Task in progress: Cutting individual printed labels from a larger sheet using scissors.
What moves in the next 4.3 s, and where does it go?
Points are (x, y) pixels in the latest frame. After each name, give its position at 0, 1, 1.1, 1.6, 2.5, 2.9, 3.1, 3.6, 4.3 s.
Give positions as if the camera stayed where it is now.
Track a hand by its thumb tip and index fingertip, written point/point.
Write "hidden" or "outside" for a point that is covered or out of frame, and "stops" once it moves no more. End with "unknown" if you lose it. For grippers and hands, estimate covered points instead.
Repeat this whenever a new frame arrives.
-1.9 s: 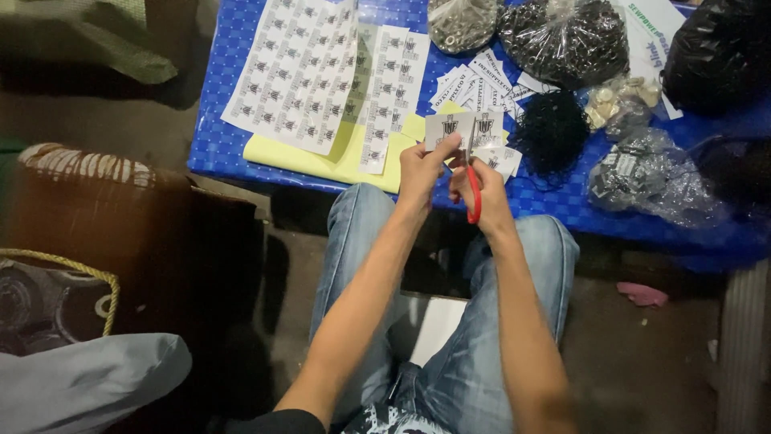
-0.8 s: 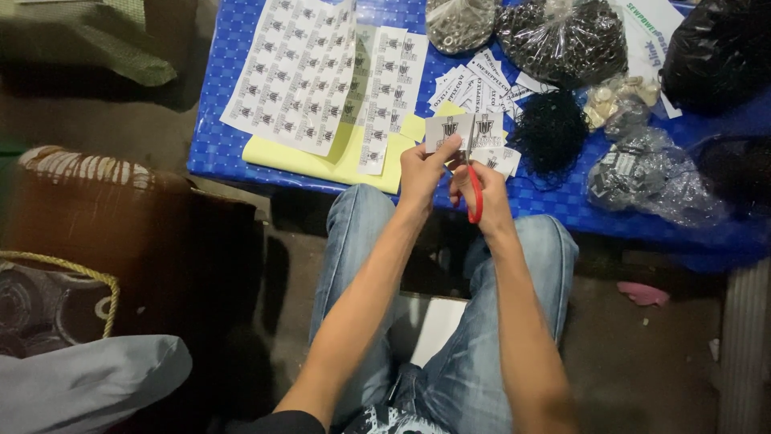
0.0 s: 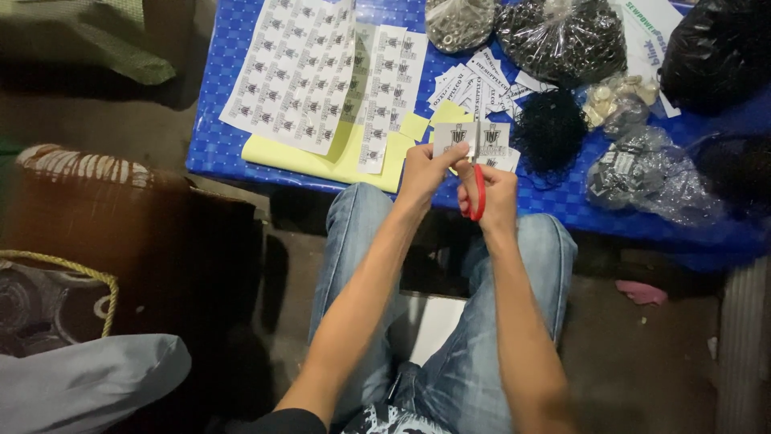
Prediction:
red-handled scissors: (475, 172) (482, 167) (497, 160) (533, 143) (530, 148) (506, 148) (507, 151) (529, 151) (522, 128)
long strip of printed labels: (382, 100) (382, 100) (382, 100) (382, 100) (386, 80) (476, 74) (472, 77) (435, 130) (414, 128)
small printed label piece: (455, 140) (457, 142) (459, 143) (490, 127) (474, 125) hidden hidden hidden hidden
left hand: (473, 143)/(464, 160) (471, 151)/(457, 136) (465, 146)/(458, 140) (450, 149)/(448, 160) (378, 156)/(383, 158) (475, 189)/(470, 182) (463, 149)/(442, 128) (463, 140)/(453, 146) (441, 125)/(444, 138)
right hand: (456, 155)/(459, 192) (463, 154)/(470, 184) (472, 151)/(477, 156) (507, 140)/(518, 135) (505, 139)/(512, 139) (468, 145)/(481, 135) (466, 156)/(477, 141) (493, 148)/(510, 137) (497, 147)/(511, 130)

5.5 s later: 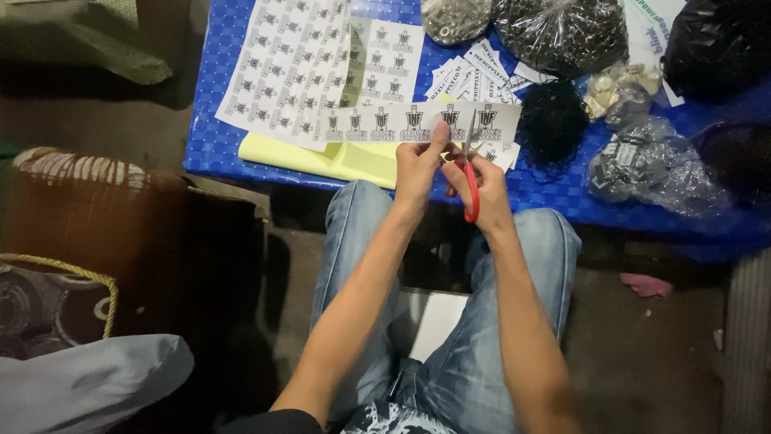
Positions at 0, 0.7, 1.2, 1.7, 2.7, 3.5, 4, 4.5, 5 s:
left hand: (451, 123)/(459, 150) (451, 126)/(454, 158) (461, 122)/(467, 148) (459, 124)/(466, 152) (456, 120)/(457, 143) (441, 122)/(442, 133) (441, 117)/(447, 133) (451, 117)/(452, 139) (451, 125)/(449, 159)
right hand: (440, 164)/(444, 175) (440, 158)/(444, 179) (442, 161)/(442, 176) (442, 160)/(446, 182) (440, 153)/(448, 189) (449, 149)/(457, 188) (454, 146)/(460, 186) (455, 148)/(454, 175) (455, 150)/(462, 183)

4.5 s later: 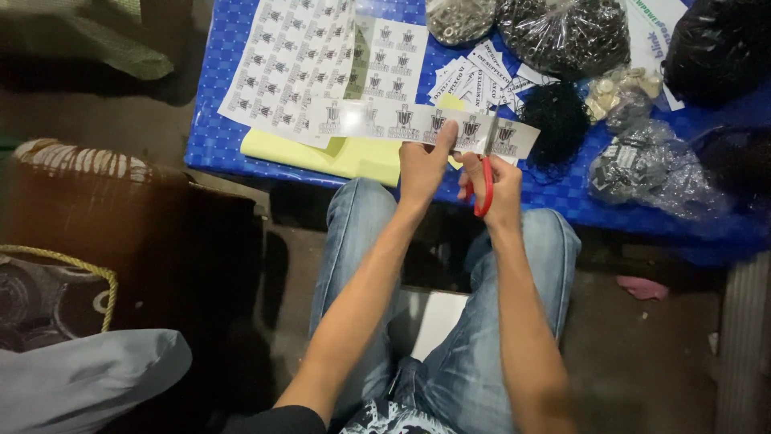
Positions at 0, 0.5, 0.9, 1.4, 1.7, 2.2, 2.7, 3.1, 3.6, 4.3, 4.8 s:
red-handled scissors: (485, 166) (484, 164) (489, 162) (490, 162) (488, 161) (505, 154) (533, 151) (504, 138) (466, 171) stops
long strip of printed labels: (426, 124) (428, 125) (431, 125) (431, 127) (429, 126) (410, 132) (419, 126) (404, 130) (412, 128) (419, 127) (419, 128)
left hand: (455, 116)/(456, 138) (454, 125)/(452, 159) (455, 124)/(456, 168) (460, 124)/(455, 168) (454, 123)/(454, 161) (452, 122)/(462, 160) (464, 117)/(467, 143) (440, 116)/(453, 133) (451, 123)/(445, 130) (456, 128)/(450, 131) (457, 122)/(452, 128)
right hand: (458, 148)/(457, 174) (459, 149)/(464, 182) (464, 144)/(468, 181) (465, 144)/(469, 183) (461, 144)/(469, 185) (476, 139)/(482, 153) (502, 152)/(525, 130) (477, 149)/(492, 133) (433, 169)/(442, 174) (439, 164)/(448, 181) (441, 162)/(449, 188)

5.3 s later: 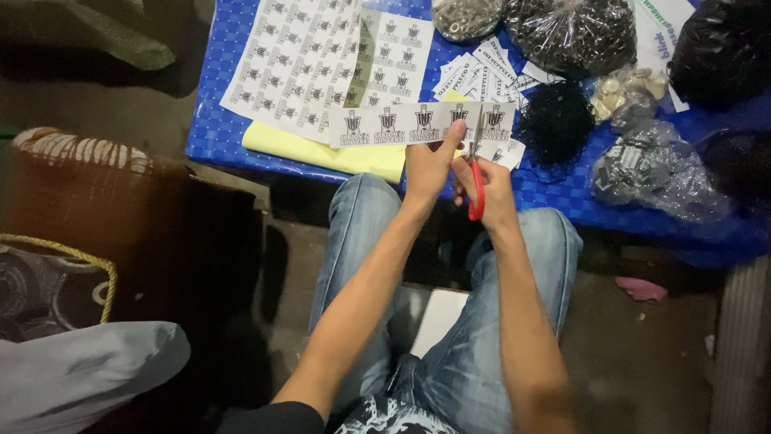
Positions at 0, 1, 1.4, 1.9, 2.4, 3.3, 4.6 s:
red-handled scissors: (475, 168) (479, 167) (478, 166) (487, 166) (497, 163) stops
long strip of printed labels: (423, 124) (428, 125) (429, 125) (440, 123) (443, 121) stops
left hand: (464, 125)/(457, 131) (470, 119)/(461, 130) (472, 121)/(462, 128) (443, 114)/(451, 141) (459, 123)/(455, 122) (457, 132)/(451, 131) (463, 129)/(460, 135)
right hand: (449, 159)/(455, 185) (454, 154)/(457, 181) (454, 154)/(458, 184) (453, 153)/(463, 177) (466, 148)/(471, 176) (467, 145)/(475, 184) (469, 145)/(479, 185)

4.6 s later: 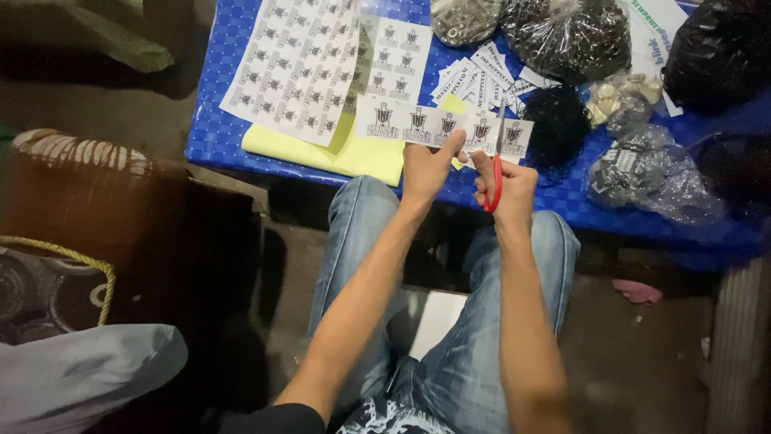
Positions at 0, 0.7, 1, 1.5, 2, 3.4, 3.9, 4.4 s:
red-handled scissors: (496, 160) (538, 152) (503, 153) (495, 160) (510, 149) (554, 168) (533, 168) (483, 157)
long strip of printed labels: (446, 127) (435, 115) (427, 115) (429, 113) (432, 132) (517, 136) (485, 133) (426, 126)
left hand: (461, 131)/(459, 137) (439, 117)/(461, 132) (436, 113)/(458, 137) (447, 121)/(458, 128) (457, 153)/(472, 151) (440, 125)/(444, 79) (489, 141)/(450, 119) (457, 116)/(450, 130)
right hand: (468, 147)/(477, 187) (507, 151)/(524, 144) (488, 165)/(482, 146) (474, 158)/(485, 133) (490, 139)/(499, 138) (536, 141)/(550, 159) (515, 142)/(522, 156) (468, 142)/(483, 134)

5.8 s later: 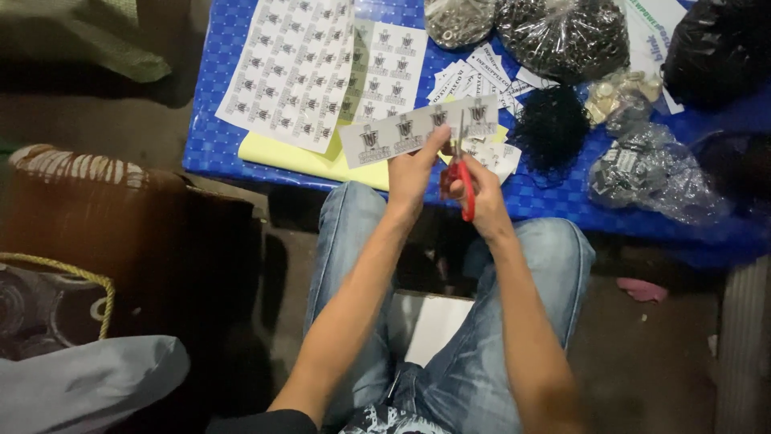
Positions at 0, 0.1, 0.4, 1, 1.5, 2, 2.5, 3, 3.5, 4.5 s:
red-handled scissors: (461, 169) (467, 170) (468, 170) (467, 169) (466, 169) (466, 171) (474, 169) (473, 167) (478, 166) (479, 165)
long strip of printed labels: (420, 130) (427, 132) (424, 130) (424, 131) (425, 130) (425, 129) (437, 124) (437, 126) (440, 126) (443, 128)
left hand: (454, 119)/(439, 128) (469, 121)/(456, 151) (459, 122)/(447, 142) (457, 128)/(441, 126) (455, 129)/(446, 129) (453, 126)/(445, 131) (441, 122)/(442, 139) (445, 118)/(444, 138) (446, 118)/(447, 147) (449, 129)/(449, 159)
right hand: (446, 184)/(441, 176) (456, 182)/(446, 181) (456, 182)/(441, 182) (455, 177)/(444, 176) (455, 176)/(445, 164) (453, 171)/(447, 164) (460, 164)/(452, 158) (457, 163)/(455, 159) (460, 159)/(455, 157) (462, 154)/(457, 158)

